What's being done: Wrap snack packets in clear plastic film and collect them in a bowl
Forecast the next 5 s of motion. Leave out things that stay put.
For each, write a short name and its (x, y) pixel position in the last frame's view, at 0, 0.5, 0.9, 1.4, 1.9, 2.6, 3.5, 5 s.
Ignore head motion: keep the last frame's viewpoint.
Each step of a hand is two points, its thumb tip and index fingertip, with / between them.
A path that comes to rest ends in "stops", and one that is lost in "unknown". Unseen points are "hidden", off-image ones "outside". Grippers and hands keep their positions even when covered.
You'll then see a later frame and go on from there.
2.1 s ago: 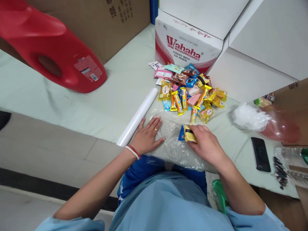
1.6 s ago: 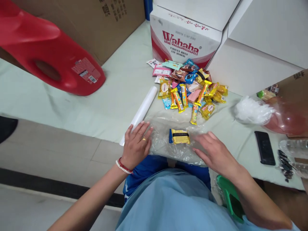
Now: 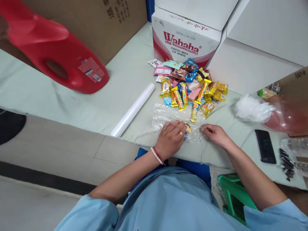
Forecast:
yellow and blue snack packets: (186, 130) (182, 137) (180, 137) (174, 136) (179, 132) (176, 132) (188, 136) (276, 116)
clear plastic film sheet: (177, 124) (181, 128) (175, 130) (171, 134) (185, 134) (181, 134) (188, 136) hidden
left hand: (184, 137)/(188, 130) (179, 135)/(183, 135) (177, 135)/(178, 136) (148, 121)/(148, 117) (180, 134)/(184, 135) (180, 141)/(182, 138) (186, 157)/(193, 144) (136, 116)/(134, 106)
right hand: (202, 129)/(203, 132) (183, 115)/(183, 111) (182, 129)/(179, 131) (178, 145)/(169, 142) (180, 147)/(171, 146) (187, 135)/(189, 139) (190, 139)/(188, 131) unknown

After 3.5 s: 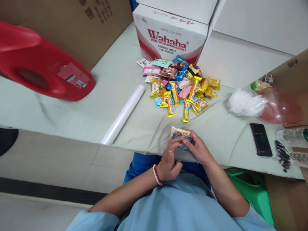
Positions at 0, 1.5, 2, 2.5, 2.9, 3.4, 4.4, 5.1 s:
yellow and blue snack packets: (181, 137) (269, 110) stops
roll of plastic film: (124, 114) (122, 113) (54, 126) (32, 125) (37, 118) (56, 122) stops
left hand: (179, 159)/(185, 145) (127, 121)/(124, 110) (63, 131)/(58, 124) (34, 144)/(23, 136) (47, 131)/(29, 129) (150, 132)/(148, 141) (159, 134)/(156, 140) (160, 134)/(156, 141)

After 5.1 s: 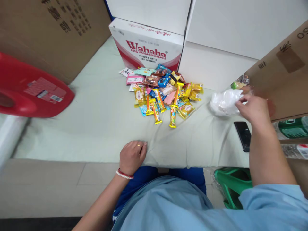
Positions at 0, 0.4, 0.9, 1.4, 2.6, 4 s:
clear plastic film sheet: hidden hidden (167, 135) (162, 135) (159, 140) (156, 140)
small folded piece of plastic film: hidden hidden hidden (194, 122) (196, 130) (196, 130)
left hand: (146, 143)/(143, 150) (146, 144)/(146, 149) (169, 138)/(167, 139) (153, 138)/(152, 142) (152, 132)/(153, 140) (132, 141)/(127, 137)

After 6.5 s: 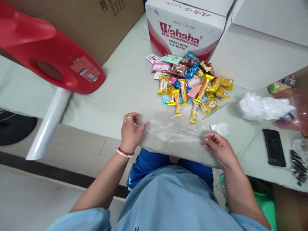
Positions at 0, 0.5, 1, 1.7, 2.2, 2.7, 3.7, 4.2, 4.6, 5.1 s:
clear plastic film sheet: (174, 129) (175, 129) (176, 132) (177, 128) (178, 134) (175, 134) (178, 137) (184, 135) (179, 140) (179, 140)
bunch of yellow snack bars: hidden hidden hidden (192, 112) (193, 107) (178, 103) (203, 108) (201, 109) (175, 128) (173, 129)
left hand: (147, 123)/(143, 117) (164, 132)/(171, 118) (153, 141)/(158, 141) (169, 141)/(173, 136) (164, 139)/(168, 128) (162, 137)/(165, 126) (169, 133)/(171, 123) (168, 128)/(170, 118) (164, 133)/(167, 121) (163, 132)/(165, 120)
right hand: (205, 138)/(205, 138) (182, 134)/(185, 119) (206, 155)/(200, 156) (174, 154)/(165, 151) (193, 112)/(197, 109) (178, 104)/(182, 101) (191, 114)/(192, 109) (196, 117)/(197, 112) (181, 134)/(176, 121) (177, 136)/(175, 124)

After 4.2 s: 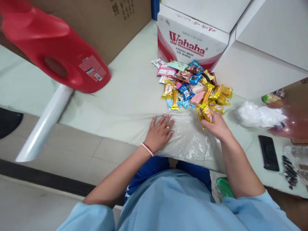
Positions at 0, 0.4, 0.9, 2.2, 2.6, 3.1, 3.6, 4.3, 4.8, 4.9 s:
clear plastic film sheet: (188, 138) (183, 143) (183, 143) (183, 127) (185, 127) (183, 127) (182, 128) (178, 128) stops
bunch of yellow snack bars: (205, 114) (179, 131) (177, 132) (181, 132) (184, 132) (181, 133) stops
left hand: (172, 131)/(174, 121) (168, 136)/(171, 124) (167, 135)/(170, 123) (142, 116)/(140, 111) (179, 142)/(184, 136) (164, 133)/(182, 130) (153, 128)/(150, 131) (162, 127)/(160, 131) (154, 126)/(156, 122) (154, 129)/(160, 122)
right hand: (200, 121)/(200, 117) (184, 138)/(180, 124) (181, 139)/(179, 127) (209, 125)/(206, 125) (186, 115)/(186, 106) (186, 144)/(182, 131) (185, 124)/(186, 127) (184, 140)/(182, 132) (189, 131)/(186, 133) (188, 129)/(185, 130)

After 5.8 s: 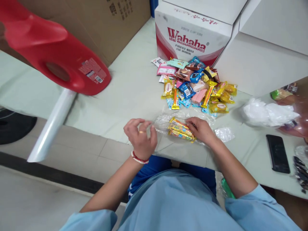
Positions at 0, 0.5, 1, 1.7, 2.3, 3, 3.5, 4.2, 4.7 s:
clear plastic film sheet: (179, 127) (186, 129) (185, 131) (183, 130) (185, 131) (187, 132) (176, 126) (212, 146) hidden
bunch of yellow snack bars: (181, 130) (186, 131) (185, 132) (181, 129) (182, 129) (185, 131) (177, 125) (207, 145) hidden
left hand: (155, 128)/(155, 124) (181, 131)/(186, 125) (180, 130)/(181, 129) (176, 122)/(172, 110) (177, 134)/(180, 130) (180, 137)/(183, 128) (171, 129)/(172, 122) (206, 164)/(220, 164) (181, 144)/(191, 139)
right hand: (189, 124)/(185, 123) (191, 116)/(190, 112) (185, 124)/(181, 122) (181, 141)/(171, 133) (180, 143)/(174, 142) (201, 136)/(202, 137) (182, 129)/(180, 129) (229, 151)/(219, 151) unknown

